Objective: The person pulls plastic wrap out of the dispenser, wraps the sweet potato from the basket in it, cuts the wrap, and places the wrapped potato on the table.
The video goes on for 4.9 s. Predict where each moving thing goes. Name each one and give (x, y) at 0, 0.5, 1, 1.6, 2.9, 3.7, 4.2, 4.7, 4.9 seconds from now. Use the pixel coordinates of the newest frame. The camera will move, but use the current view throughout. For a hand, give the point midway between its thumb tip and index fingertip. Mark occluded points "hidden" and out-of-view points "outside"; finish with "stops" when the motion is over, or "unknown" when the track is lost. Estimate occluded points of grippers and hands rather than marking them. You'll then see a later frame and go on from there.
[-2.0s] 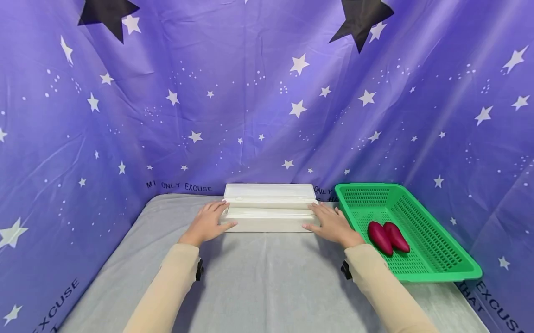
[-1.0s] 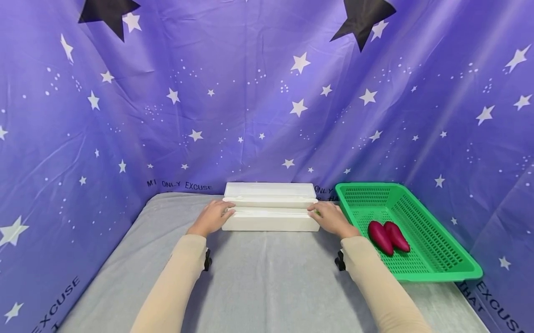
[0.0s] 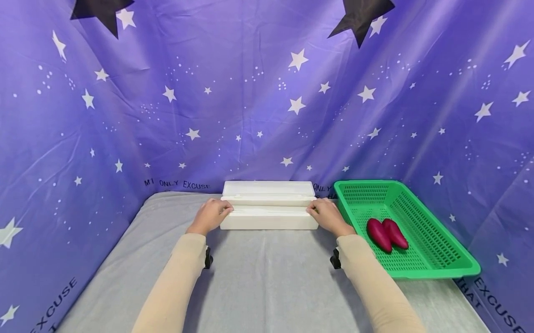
left hand: (235, 211) (235, 210) (235, 209) (235, 207) (234, 202) (233, 201) (233, 200) (231, 199) (231, 195)
right hand: (312, 212) (312, 211) (310, 211) (313, 213) (313, 207) (312, 206) (312, 205) (315, 201) (316, 198)

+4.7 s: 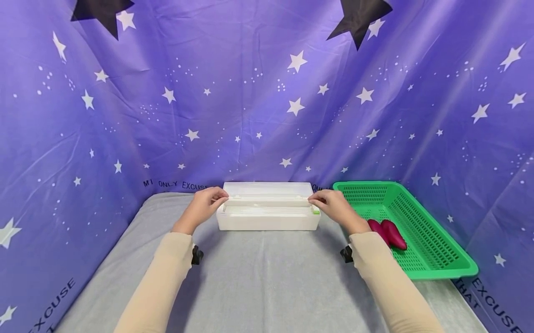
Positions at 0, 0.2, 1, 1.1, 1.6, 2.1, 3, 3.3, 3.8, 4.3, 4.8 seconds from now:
clear plastic wrap sheet: (268, 204) (268, 203) (268, 197) (269, 196) (268, 194) (269, 192) (269, 188) (270, 186) (270, 184) (270, 182) (271, 187)
left hand: (230, 199) (230, 196) (227, 187) (226, 186) (225, 182) (224, 178) (221, 172) (221, 169) (218, 165) (217, 163) (217, 170)
right hand: (314, 202) (315, 199) (319, 191) (319, 191) (322, 188) (323, 184) (327, 179) (329, 175) (332, 170) (332, 167) (335, 176)

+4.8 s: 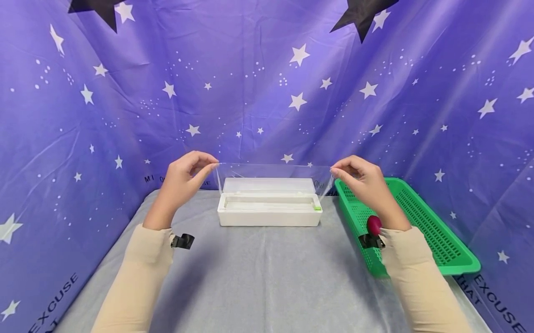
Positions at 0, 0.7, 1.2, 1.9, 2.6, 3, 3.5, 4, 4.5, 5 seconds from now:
clear plastic wrap sheet: (273, 183) (273, 192) (274, 204) (274, 225) (273, 235) (274, 244) (275, 251) (275, 256) stops
left hand: (218, 165) (220, 177) (226, 188) (232, 217) (231, 246) (232, 266) (232, 282) (233, 289) (235, 283) (237, 263)
right hand: (338, 172) (334, 185) (331, 197) (325, 225) (324, 250) (326, 272) (326, 287) (324, 290) (324, 282) (326, 268)

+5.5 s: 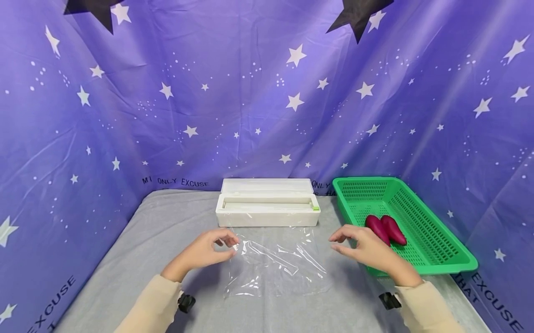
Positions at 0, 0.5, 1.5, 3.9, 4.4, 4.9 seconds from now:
left hand: (241, 251) (251, 245) (269, 243) (303, 237) (305, 237) (311, 232)
right hand: (336, 246) (353, 225) (386, 206) unknown

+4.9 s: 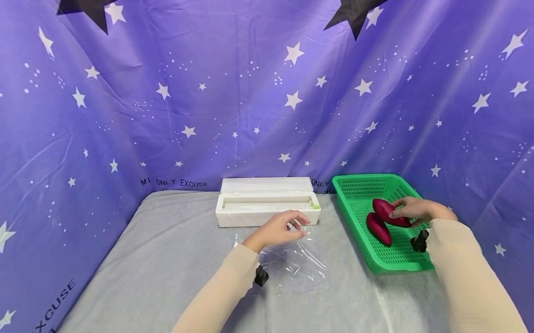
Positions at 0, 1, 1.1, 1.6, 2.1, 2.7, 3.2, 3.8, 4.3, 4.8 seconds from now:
purple sweet potato: hidden (370, 211) (366, 213) (353, 221) (343, 226) (329, 223) (319, 226) (301, 241) (289, 250) (280, 264)
left hand: (312, 230) (331, 217) (335, 217) (347, 221) (340, 226) (326, 224) (315, 227) (297, 243) (286, 252) (277, 266)

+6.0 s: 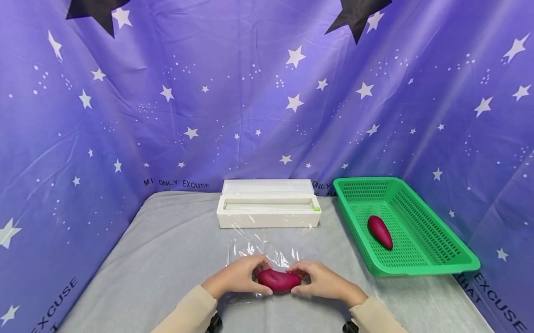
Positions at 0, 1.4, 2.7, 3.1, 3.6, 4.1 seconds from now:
purple sweet potato: (279, 281) (279, 281) (279, 281) (278, 280) (278, 274) (277, 269)
left hand: (275, 283) (256, 305) (263, 276) (262, 275) (261, 267) (260, 262)
right hand: (293, 284) (312, 304) (306, 286) (305, 282) (303, 275) (302, 272)

